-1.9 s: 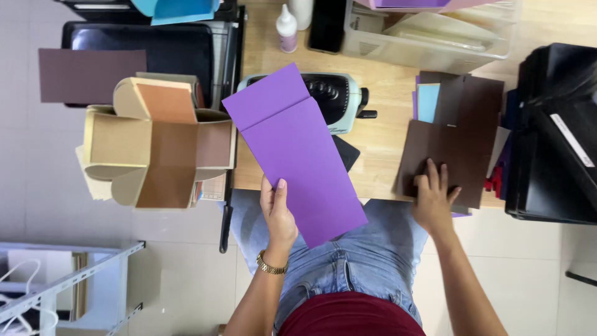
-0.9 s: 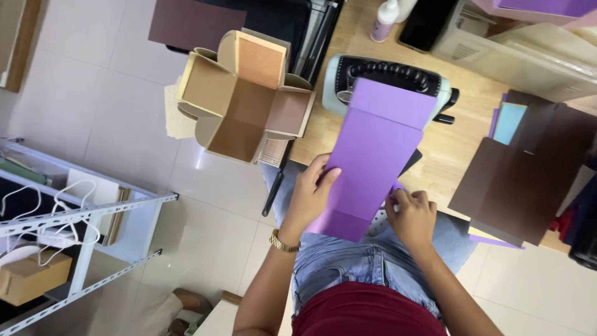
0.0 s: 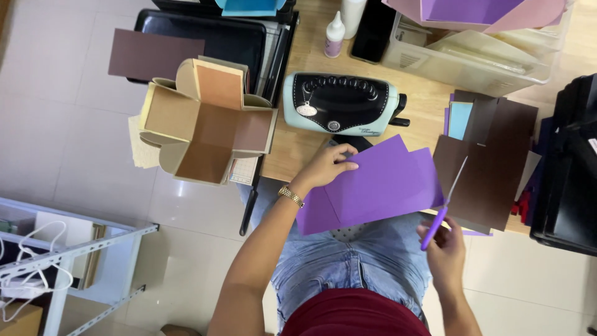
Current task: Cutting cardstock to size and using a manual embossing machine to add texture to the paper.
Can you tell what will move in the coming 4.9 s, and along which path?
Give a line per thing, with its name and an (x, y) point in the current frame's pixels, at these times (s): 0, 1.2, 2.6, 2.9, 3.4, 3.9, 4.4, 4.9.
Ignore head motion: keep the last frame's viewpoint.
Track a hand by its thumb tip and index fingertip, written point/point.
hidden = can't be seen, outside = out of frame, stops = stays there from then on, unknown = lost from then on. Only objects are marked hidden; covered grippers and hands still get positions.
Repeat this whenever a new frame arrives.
long purple cardstock strip: (378, 198) (479, 176) (382, 154) (384, 157) (382, 158) (381, 157) (381, 157) (382, 166)
short purple cardstock sheet: (366, 179) (329, 175) (319, 198) stops
purple-handled scissors: (444, 207) (504, 222) (422, 222) stops
left hand: (357, 165)/(357, 157) (307, 166)/(305, 157) (298, 155)/(297, 140) (303, 157)/(301, 140) (303, 157)/(301, 141) (302, 156)/(301, 141) (305, 157)/(304, 141) (306, 163)/(306, 150)
right hand: (419, 229)/(437, 215) (476, 210)/(510, 200) (407, 251)/(408, 224) (406, 250)/(407, 224) (407, 245)/(404, 225) (404, 246)/(404, 227) (404, 245)/(403, 227) (408, 243)/(404, 224)

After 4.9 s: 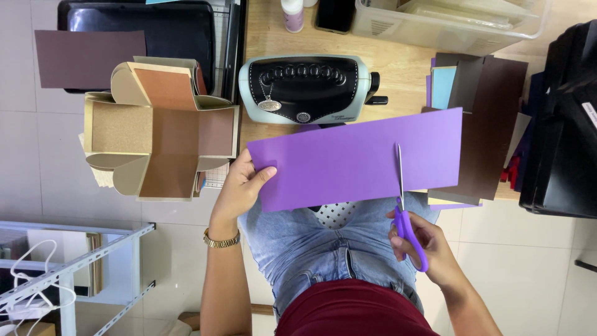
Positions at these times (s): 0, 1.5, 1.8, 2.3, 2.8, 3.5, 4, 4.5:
long purple cardstock strip: (356, 160) (350, 169) (324, 167) (352, 156) (359, 158) (355, 159) (354, 159) (354, 168)
purple-handled scissors: (403, 212) (393, 194) (385, 189) (378, 231) (373, 218) (375, 216) stops
left hand: (273, 169)/(272, 153) (286, 173)/(284, 148) (283, 170)/(279, 147) (304, 170)/(301, 153) (310, 170)/(308, 152) (306, 169)/(305, 152) (307, 168)/(306, 152) (313, 171)/(310, 158)
right hand: (390, 239)/(386, 218) (385, 216)/(382, 205) (376, 210)/(375, 197) (371, 263)/(368, 238) (364, 245)/(361, 228) (367, 243)/(363, 228) (364, 239)/(363, 227) (366, 237)/(366, 225)

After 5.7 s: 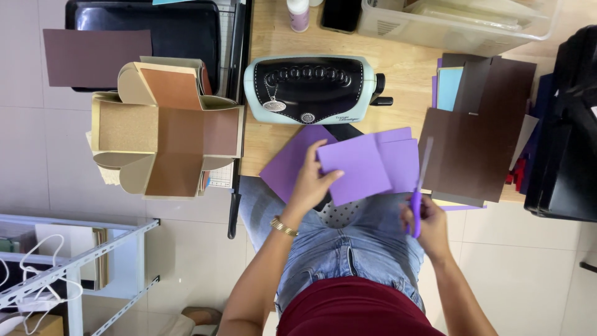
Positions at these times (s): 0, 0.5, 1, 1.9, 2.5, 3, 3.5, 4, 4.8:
long purple cardstock strip: (354, 170) (393, 174) (388, 172) stops
short purple cardstock sheet: (291, 166) (291, 166) (272, 197) (365, 179) (372, 167) (380, 168) (380, 166) (396, 178) (393, 170)
small purple cardstock piece: hidden hidden hidden hidden hidden hidden hidden (363, 183) (458, 162)
purple-handled scissors: (418, 193) (440, 198) (379, 205) (379, 231) (383, 230) (383, 228) (383, 226) (385, 214) (486, 156)
left hand: (341, 174)/(325, 142) (370, 163)/(361, 149) (283, 201)/(270, 195) (354, 195)/(340, 189) (349, 190)/(337, 186) (351, 193)/(338, 191) (353, 193)/(341, 186) (366, 200)/(359, 188) (375, 203)/(372, 200)
right hand: (400, 208)/(405, 200) (423, 211)/(428, 204) (369, 229)/(378, 208) (373, 259)/(368, 240) (375, 256)/(373, 240) (375, 250)/(375, 239) (373, 244)/(376, 241) (373, 223)/(377, 230) (470, 175)/(481, 165)

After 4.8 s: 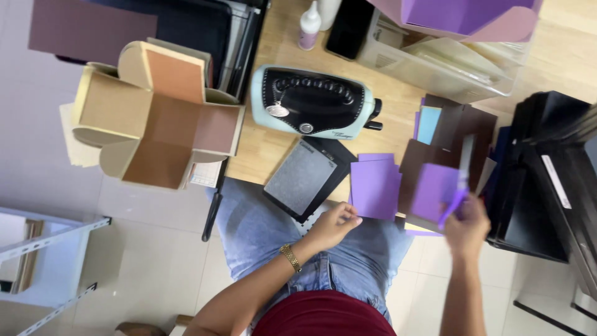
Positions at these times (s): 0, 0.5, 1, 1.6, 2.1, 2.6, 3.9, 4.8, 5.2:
small purple cardstock piece: (435, 191) (441, 176) (449, 178) stops
purple-handled scissors: (461, 189) (456, 170) (453, 162) stops
translucent embossing folder: (300, 177) (291, 177) (302, 179) (433, 181) (451, 196) (456, 195) (504, 46) (506, 22) (502, 28)
pink and purple explosion box: (462, 17) (462, 17) (462, 17) (462, 17) outside hidden outside stops
mint and black embossing machine: (312, 103) (312, 103) (312, 103) (312, 103) (312, 103) (312, 103) (322, 110) (302, 105) (302, 105)
left hand: (360, 220)/(356, 217) (288, 196)/(279, 184) (292, 196)/(280, 179) (426, 82)/(440, 51) outside outside (361, 99)/(384, 83) (447, 94)/(457, 60) (466, 64)/(444, 67)
right hand: (445, 205)/(454, 197) (451, 191)/(466, 171) (401, 186)/(413, 160) (440, 201)/(440, 194) (463, 212)/(467, 211) (466, 208)/(470, 205) (526, 46)/(525, 30) (516, 31)/(539, 3) (508, 43)/(546, 13)

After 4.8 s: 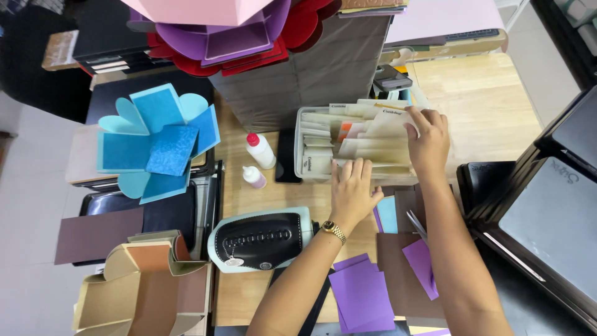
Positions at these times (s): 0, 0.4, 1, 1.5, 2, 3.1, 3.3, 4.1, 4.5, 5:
translucent striped embossing folder: hidden hidden hidden hidden hidden (367, 168) (373, 165) outside outside outside
left hand: (376, 190)/(368, 164) (373, 167)/(360, 172) (359, 163)/(361, 142) (358, 164)/(358, 141) (352, 164)/(348, 136) (352, 164)/(351, 137) (351, 159)/(349, 139) (249, 326)/(331, 297) outside/(298, 319) outside/(172, 323)
right hand: (407, 126)/(407, 107) (408, 134)/(417, 110) (408, 137)/(419, 117) (388, 153)/(398, 164) (396, 148)/(392, 138) (372, 167)/(375, 163) (395, 167)/(387, 158) (334, 335)/(371, 280) outside/(304, 318) outside

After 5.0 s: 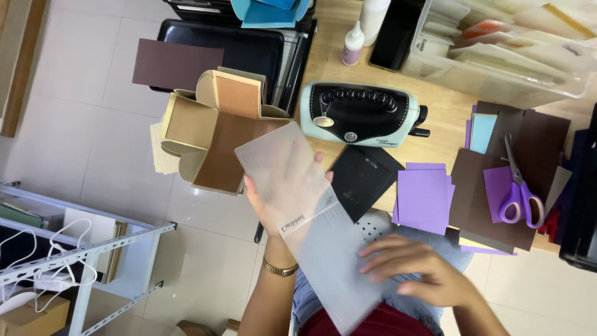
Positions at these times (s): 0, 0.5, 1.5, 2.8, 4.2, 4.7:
short purple cardstock sheet: (424, 200) (424, 200) (486, 203) (470, 209) stops
small purple cardstock piece: (425, 166) (425, 166) (425, 166) (370, 226) (379, 237) (386, 225)
translucent striped embossing folder: (312, 224) (327, 228) (331, 211) (360, 182) (373, 240) (384, 224)
left hand: (249, 176)/(290, 141) (284, 194)/(323, 161) (301, 208)/(341, 184) (316, 174)/(361, 150) (322, 184)/(354, 209) (336, 171)/(362, 173)
right hand: (395, 293)/(369, 283) (413, 213)/(420, 202) (457, 233)/(469, 203) (366, 272)/(365, 254) (420, 218)/(426, 190) (403, 238)/(402, 232)

